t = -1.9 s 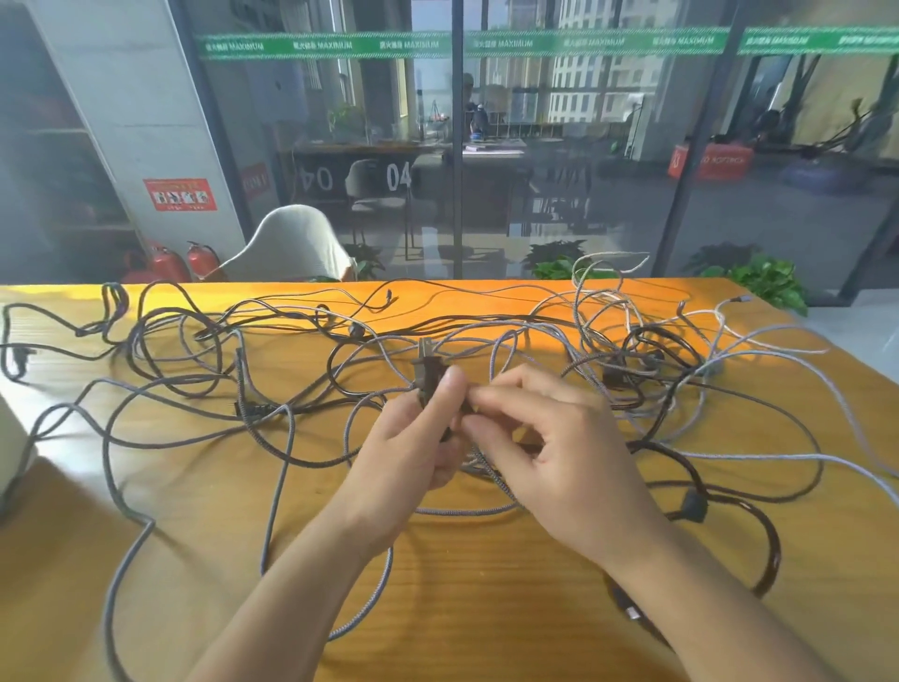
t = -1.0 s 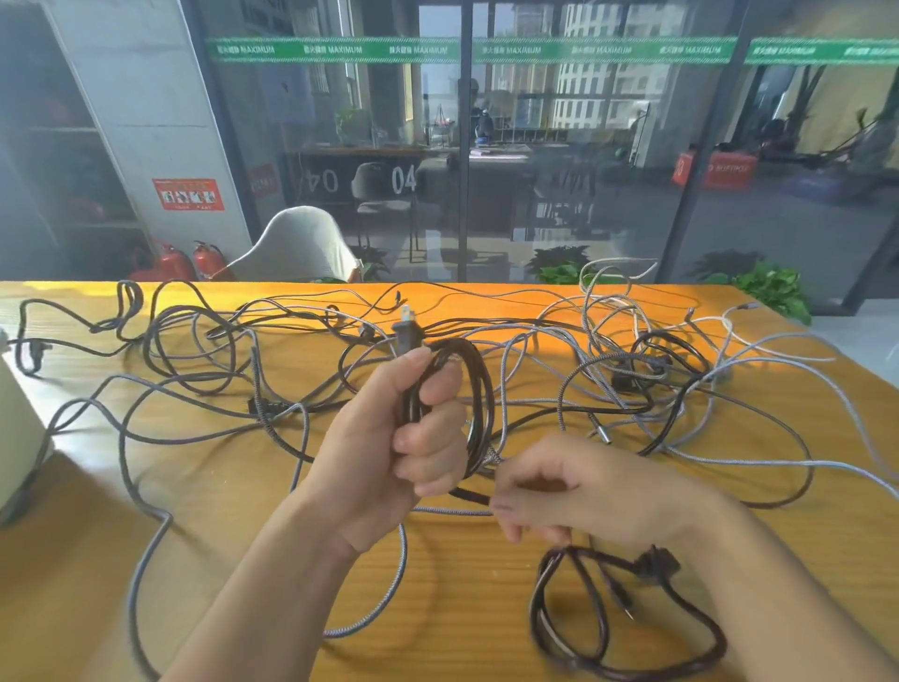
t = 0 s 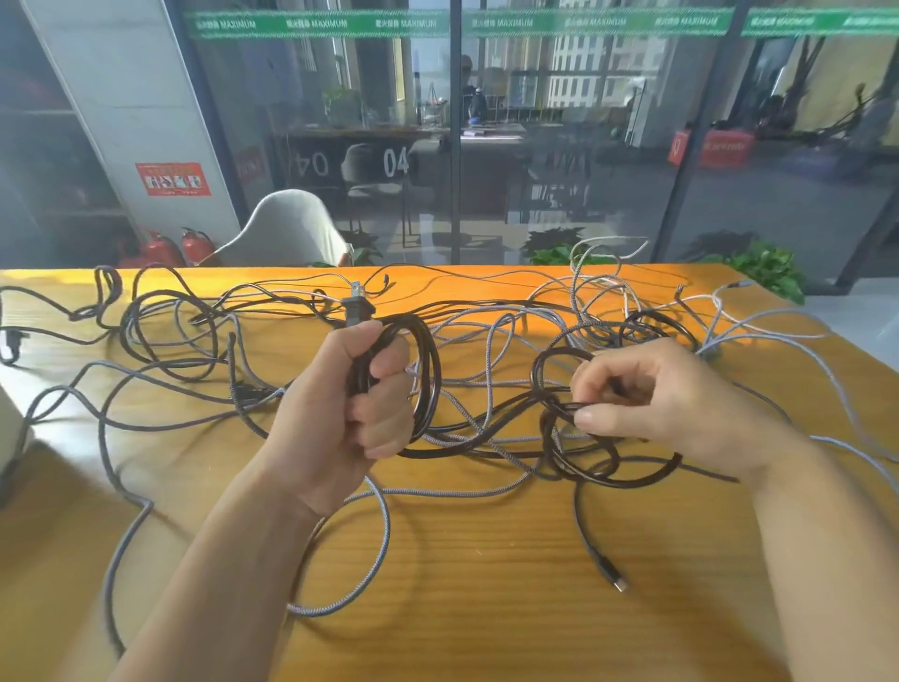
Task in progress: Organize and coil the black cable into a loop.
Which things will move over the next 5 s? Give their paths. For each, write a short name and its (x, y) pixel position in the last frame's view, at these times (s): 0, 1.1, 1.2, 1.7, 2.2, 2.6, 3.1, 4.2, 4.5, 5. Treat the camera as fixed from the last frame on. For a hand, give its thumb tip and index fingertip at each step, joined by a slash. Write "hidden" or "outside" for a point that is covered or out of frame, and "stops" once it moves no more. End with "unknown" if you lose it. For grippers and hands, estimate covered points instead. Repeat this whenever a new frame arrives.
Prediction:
thick black power cable: (449, 422) (483, 416) (478, 416) (452, 398) (435, 388) (430, 376) (429, 369) (419, 384) (413, 375) (422, 382)
left hand: (379, 330)/(374, 377) (500, 434)/(481, 423) (491, 428)/(480, 414) (436, 387)/(433, 405) (396, 361)/(400, 374) (387, 355)/(392, 366) (382, 346)/(388, 360) (369, 335)/(377, 349) (355, 332)/(362, 340) (401, 351)/(402, 363)
right hand: (567, 425)/(582, 419) (530, 348)/(515, 356) (540, 342)/(517, 354) (582, 332)/(563, 331) (599, 364)/(586, 385) (596, 321)/(571, 348) (606, 358)/(586, 339) (565, 426)/(546, 444) (546, 386)/(516, 400) (536, 371)/(506, 365)

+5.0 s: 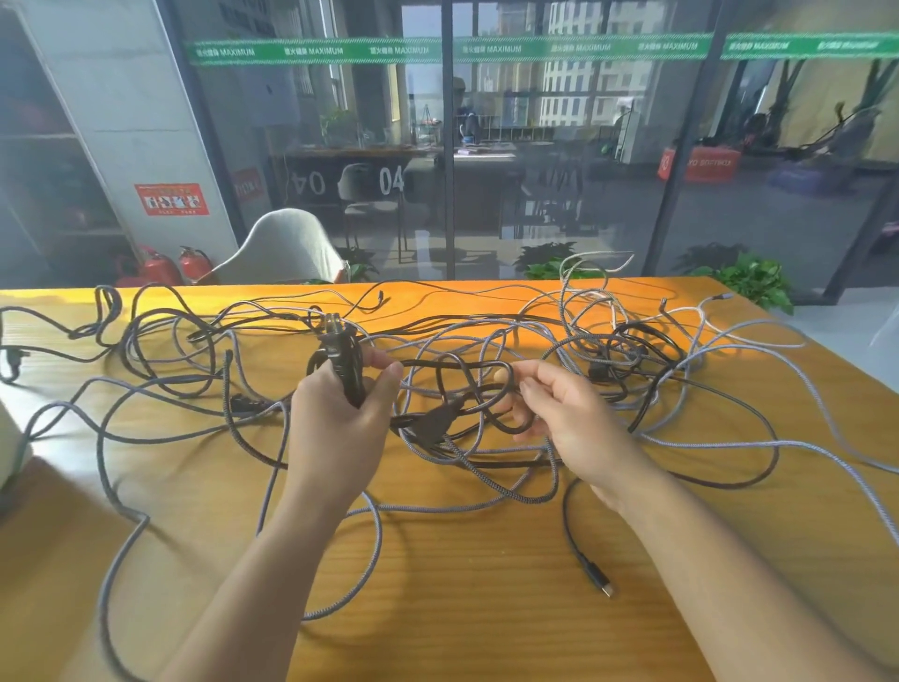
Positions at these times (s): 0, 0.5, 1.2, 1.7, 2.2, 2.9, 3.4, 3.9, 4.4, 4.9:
thick black power cable: (414, 394) (399, 399) (432, 399) (427, 395) (427, 392) (446, 382) (466, 379) (474, 382) (455, 388) (437, 388)
left hand: (394, 363)/(395, 375) (407, 372)/(408, 380) (425, 383)/(427, 395) (409, 377)/(410, 386) (409, 373)/(412, 384) (421, 371)/(423, 382) (436, 374)/(433, 380) (437, 368)/(432, 373) (423, 378)/(423, 393) (414, 373)/(416, 384)
right hand: (525, 382)/(496, 376) (477, 433)/(451, 389) (487, 405)/(479, 385) (523, 404)/(510, 394) (520, 368)/(475, 375) (593, 326)/(559, 333) (623, 324)/(614, 323) (673, 318)/(673, 322) (580, 344)/(590, 335) (515, 376)/(533, 327)

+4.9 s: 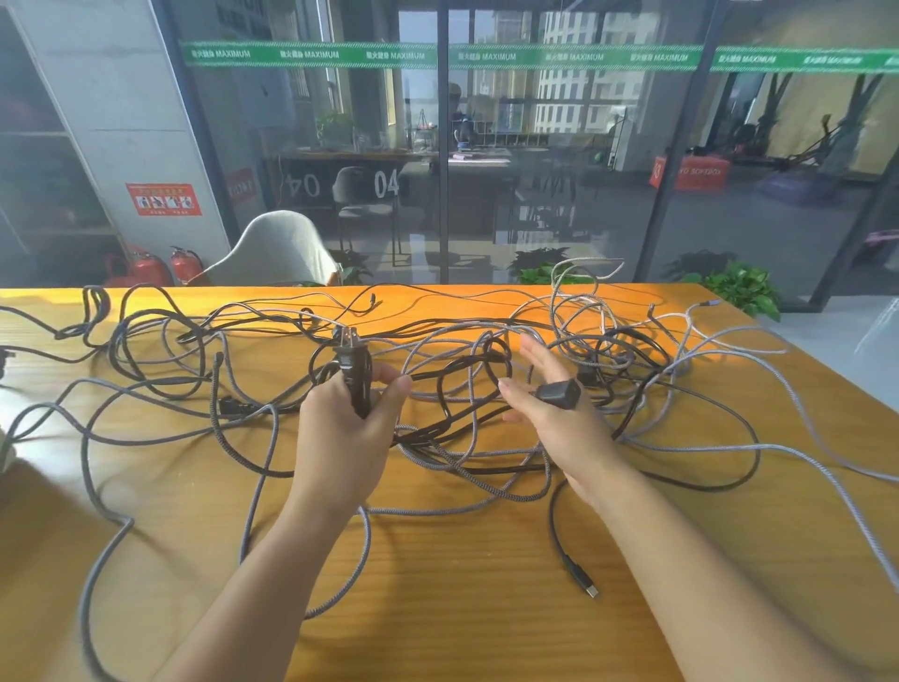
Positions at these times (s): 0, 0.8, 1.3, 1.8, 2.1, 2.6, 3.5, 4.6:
thick black power cable: (424, 391) (418, 390) (421, 396) (406, 397) (391, 399) (398, 416) (447, 413) (407, 395)
left hand: (402, 376)/(403, 387) (390, 373)/(394, 387) (396, 376)/(396, 390) (383, 366)/(383, 380) (406, 377)/(407, 390) (382, 365)/(431, 386) (434, 395)/(471, 460) (416, 364)/(426, 398)
right hand: (502, 380)/(520, 331) (555, 349)/(530, 373) (553, 357)/(533, 369) (537, 356)/(525, 345) (468, 397)/(453, 369) (442, 422)/(432, 422) (495, 409)/(523, 406) (442, 444)/(426, 385)

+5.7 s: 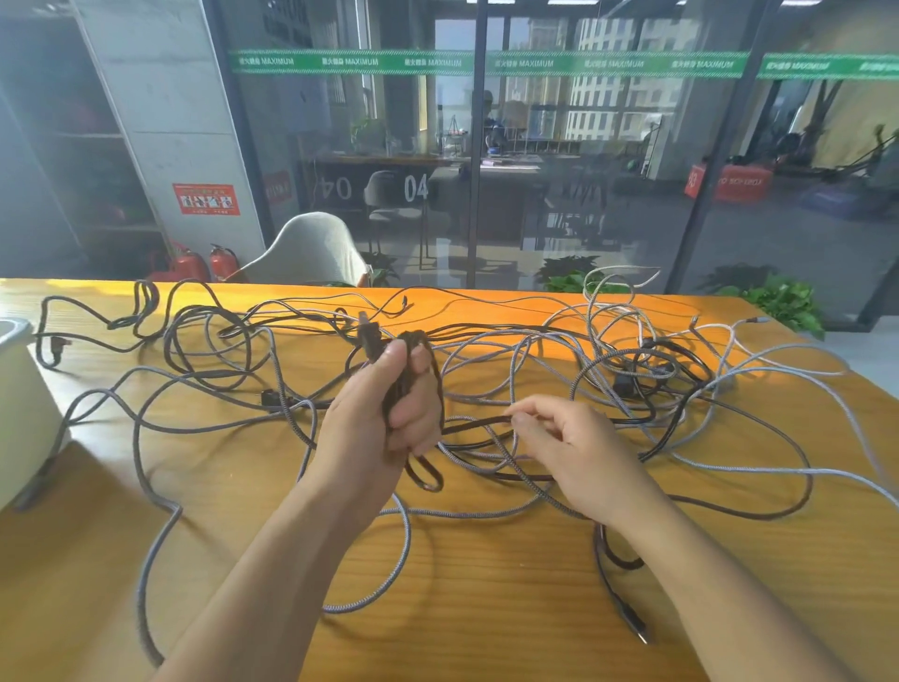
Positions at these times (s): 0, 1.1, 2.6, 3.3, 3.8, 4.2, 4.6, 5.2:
thick black power cable: (426, 405) (468, 423) (416, 413) (445, 401) (439, 392) (427, 398) (433, 417) (443, 416)
left hand: (404, 344)/(427, 375) (476, 416)/(474, 446) (400, 351)/(417, 371) (408, 346)/(429, 376) (397, 344)/(424, 372) (388, 348)/(413, 372) (416, 365)/(427, 392) (419, 362)/(439, 389)
right hand: (515, 409)/(497, 427) (530, 381)/(501, 379) (497, 490)/(482, 487) (497, 442)/(504, 451) (537, 390)/(519, 397) (514, 412)/(488, 408) (528, 402)/(511, 381) (575, 373)/(531, 387)

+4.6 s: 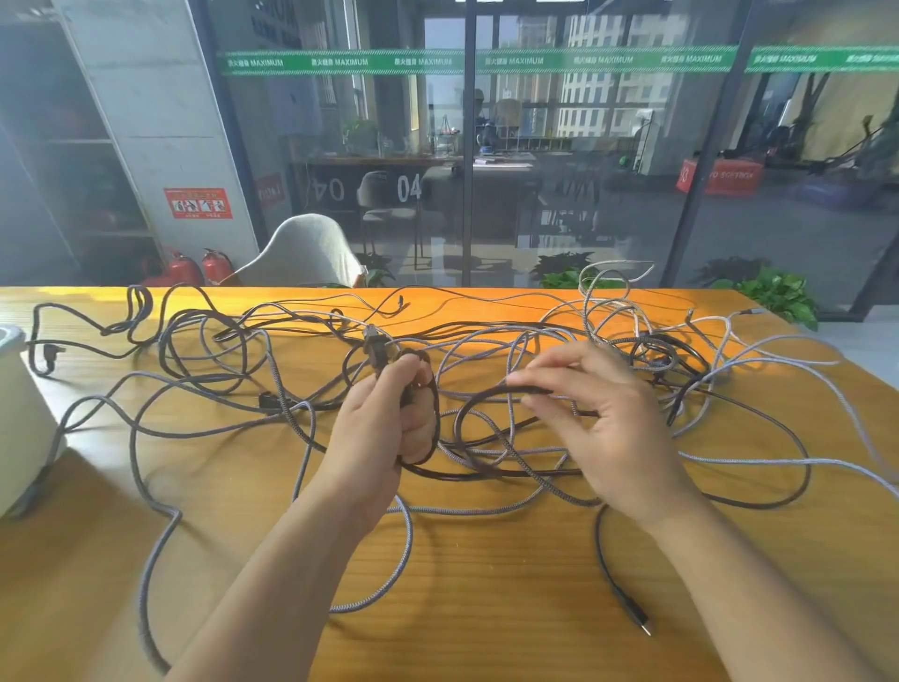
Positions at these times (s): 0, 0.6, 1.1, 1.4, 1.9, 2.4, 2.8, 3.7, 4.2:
thick black power cable: (433, 415) (443, 414) (497, 435) (521, 445) (531, 446) (520, 434) (516, 449) (487, 434) (489, 449)
left hand: (415, 364)/(427, 390) (417, 360)/(439, 386) (479, 399)/(492, 436) (513, 437)/(512, 472) (539, 480)/(526, 511) (535, 450)/(492, 474) (499, 380)/(502, 402) (447, 358)/(485, 361) (446, 359)/(482, 364)
right hand: (528, 397)/(510, 378) (573, 368)/(531, 383) (567, 384)/(577, 349) (572, 359)/(553, 349) (546, 374)/(525, 393) (558, 371)/(523, 377) (543, 376)/(511, 381) (564, 371)/(537, 398) (504, 446)/(472, 446)

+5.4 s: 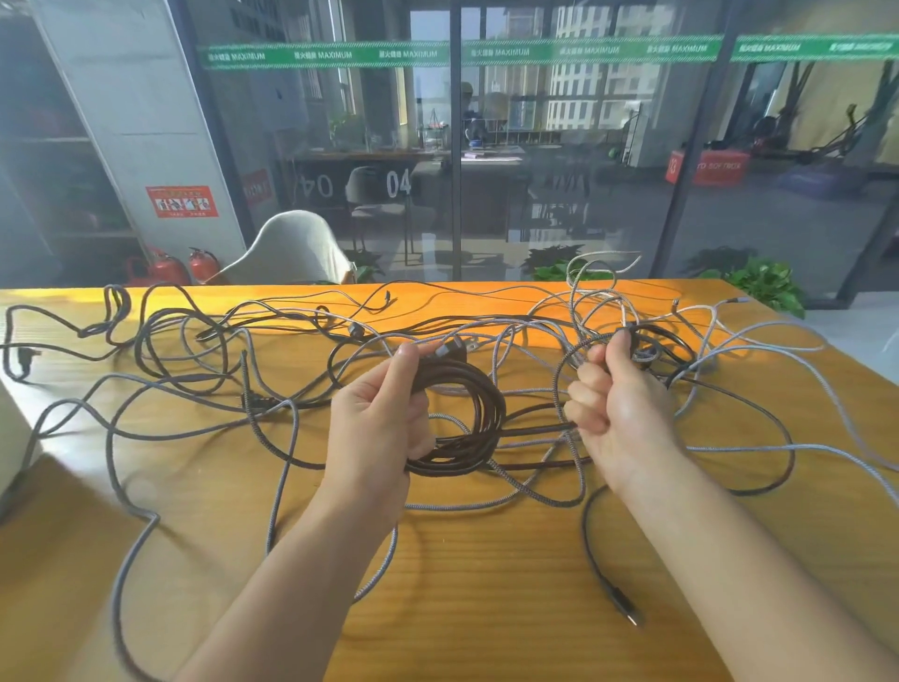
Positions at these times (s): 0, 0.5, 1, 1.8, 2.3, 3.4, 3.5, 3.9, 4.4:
thick black power cable: (457, 415) (455, 426) (454, 431) (469, 429) (461, 429) (465, 442) (466, 438) (460, 430) (464, 429)
left hand: (412, 349)/(450, 353) (414, 356)/(451, 357) (416, 355)/(454, 360) (424, 362)/(461, 366) (421, 363)/(455, 366) (428, 360)/(467, 368) (428, 358)/(468, 365) (413, 345)/(458, 353) (417, 354)/(460, 367)
right hand: (622, 333)/(593, 357) (526, 377)/(502, 372) (499, 382)/(460, 419) (539, 351)/(523, 360) (545, 352)/(549, 352) (470, 435)/(467, 421) (473, 431)/(467, 417) (467, 431)/(456, 392) (454, 423)/(486, 384)

